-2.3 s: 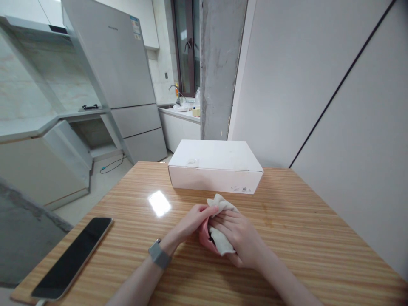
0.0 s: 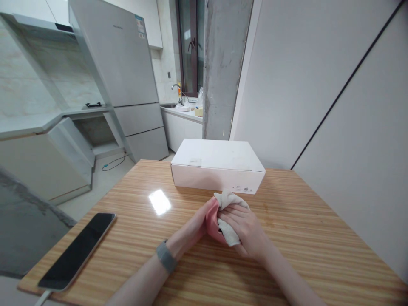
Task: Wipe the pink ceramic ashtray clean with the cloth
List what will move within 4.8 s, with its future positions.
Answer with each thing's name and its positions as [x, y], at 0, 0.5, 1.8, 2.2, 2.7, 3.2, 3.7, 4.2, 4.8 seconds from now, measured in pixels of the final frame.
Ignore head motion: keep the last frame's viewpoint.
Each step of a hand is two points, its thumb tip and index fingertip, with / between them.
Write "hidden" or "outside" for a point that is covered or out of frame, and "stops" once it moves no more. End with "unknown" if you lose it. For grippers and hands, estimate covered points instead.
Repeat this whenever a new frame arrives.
pink ceramic ashtray: [214, 224] [220, 216] [216, 225] [220, 212] [215, 224] [214, 224] [215, 210] [213, 227] hidden
off-white cloth: [229, 216] [235, 210] [231, 217] [237, 208] [229, 218] [230, 218] [232, 206] [227, 218] [234, 212]
left hand: [216, 197]/[231, 203] [223, 205]/[230, 199] [222, 208]/[225, 212] [226, 213]/[227, 201] [220, 206]/[220, 216] [216, 198]/[230, 204] [223, 208]/[223, 204] [219, 204]/[219, 215] unknown
right hand: [228, 234]/[213, 219] [232, 227]/[219, 211] [230, 235]/[216, 219] [234, 225]/[222, 209] [226, 235]/[212, 223] [229, 236]/[215, 217] [226, 224]/[216, 208] [225, 235]/[211, 220] [230, 231]/[217, 213]

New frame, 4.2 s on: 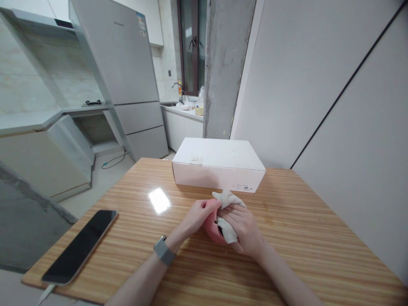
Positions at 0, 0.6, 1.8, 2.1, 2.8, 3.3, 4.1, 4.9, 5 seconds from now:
pink ceramic ashtray: [214, 224] hidden [218, 211] [222, 210] [222, 208] [219, 211] [216, 217] stops
off-white cloth: [228, 215] [235, 210] [233, 207] [240, 207] [238, 202] [235, 209] [231, 214] stops
right hand: [226, 232]/[212, 217] [231, 227]/[218, 210] [230, 223]/[219, 206] [235, 224]/[224, 207] [233, 219]/[223, 203] [231, 227]/[220, 210] [227, 232]/[215, 212] stops

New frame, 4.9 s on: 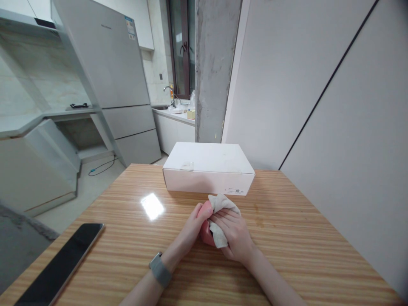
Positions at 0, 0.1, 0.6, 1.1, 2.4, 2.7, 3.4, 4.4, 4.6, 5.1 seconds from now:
pink ceramic ashtray: [208, 224] [207, 224] [207, 224] [207, 224] hidden [204, 225] [204, 226] [206, 214] stops
right hand: [217, 237]/[204, 219] [217, 235]/[205, 217] [218, 237]/[205, 218] [217, 237]/[205, 219] [215, 236]/[202, 218] [215, 241]/[201, 221] [214, 243]/[202, 223] [217, 233]/[206, 213] stops

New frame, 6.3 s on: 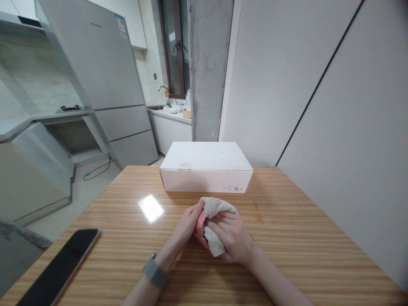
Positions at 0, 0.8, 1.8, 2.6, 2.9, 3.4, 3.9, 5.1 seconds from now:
pink ceramic ashtray: [202, 229] [205, 222] [209, 219] [202, 229] [203, 231] [204, 229] [211, 218] [212, 228]
off-white cloth: [217, 223] [220, 217] [225, 219] [219, 224] [219, 224] [219, 223] [226, 212] [228, 202]
right hand: [213, 243]/[201, 226] [217, 237]/[205, 220] [221, 238]/[210, 223] [217, 242]/[204, 225] [214, 244]/[203, 228] [216, 243]/[203, 226] [221, 231]/[209, 216] [228, 197]/[215, 199]

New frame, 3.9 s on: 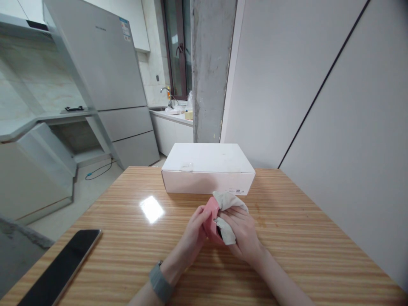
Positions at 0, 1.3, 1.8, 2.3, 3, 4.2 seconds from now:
pink ceramic ashtray: [213, 220] [214, 230] [211, 223] [221, 215] [214, 209] [224, 226]
off-white cloth: [228, 214] [230, 204] [232, 204] [237, 202] hidden [233, 202]
left hand: [209, 208]/[215, 210] [202, 201]/[213, 208] [199, 198]/[212, 203] [209, 207]/[218, 207] [207, 205]/[212, 198] unknown
right hand: [223, 233]/[211, 218] [230, 199]/[217, 201] [232, 197]/[223, 199] [237, 199]/[227, 195] unknown

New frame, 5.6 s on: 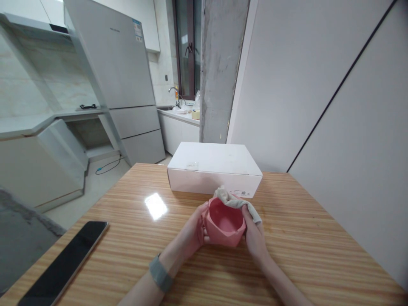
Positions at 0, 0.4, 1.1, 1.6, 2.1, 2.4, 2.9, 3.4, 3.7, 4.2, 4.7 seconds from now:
pink ceramic ashtray: [225, 223] [220, 214] [223, 218] [216, 208] [219, 218] [218, 213] [224, 226] [222, 213] [225, 226] [222, 214] [225, 221]
left hand: [210, 204]/[221, 209] [210, 206]/[218, 204] [208, 204]/[219, 208] [203, 200]/[213, 194] [205, 200]/[217, 201] [206, 201]/[216, 198] [210, 203]/[223, 208] [211, 208]/[218, 202] [212, 207]/[223, 214] [215, 212]/[220, 205] [212, 209]/[221, 211]
right hand: [242, 203]/[233, 198] [239, 203]/[231, 196] [241, 201]/[233, 196] [232, 207]/[231, 194] [237, 201]/[226, 197] [238, 205]/[230, 197] [241, 204]/[231, 201] [240, 205]/[233, 198] [244, 201]/[234, 200] [239, 205]/[232, 198] [243, 201]/[234, 197]

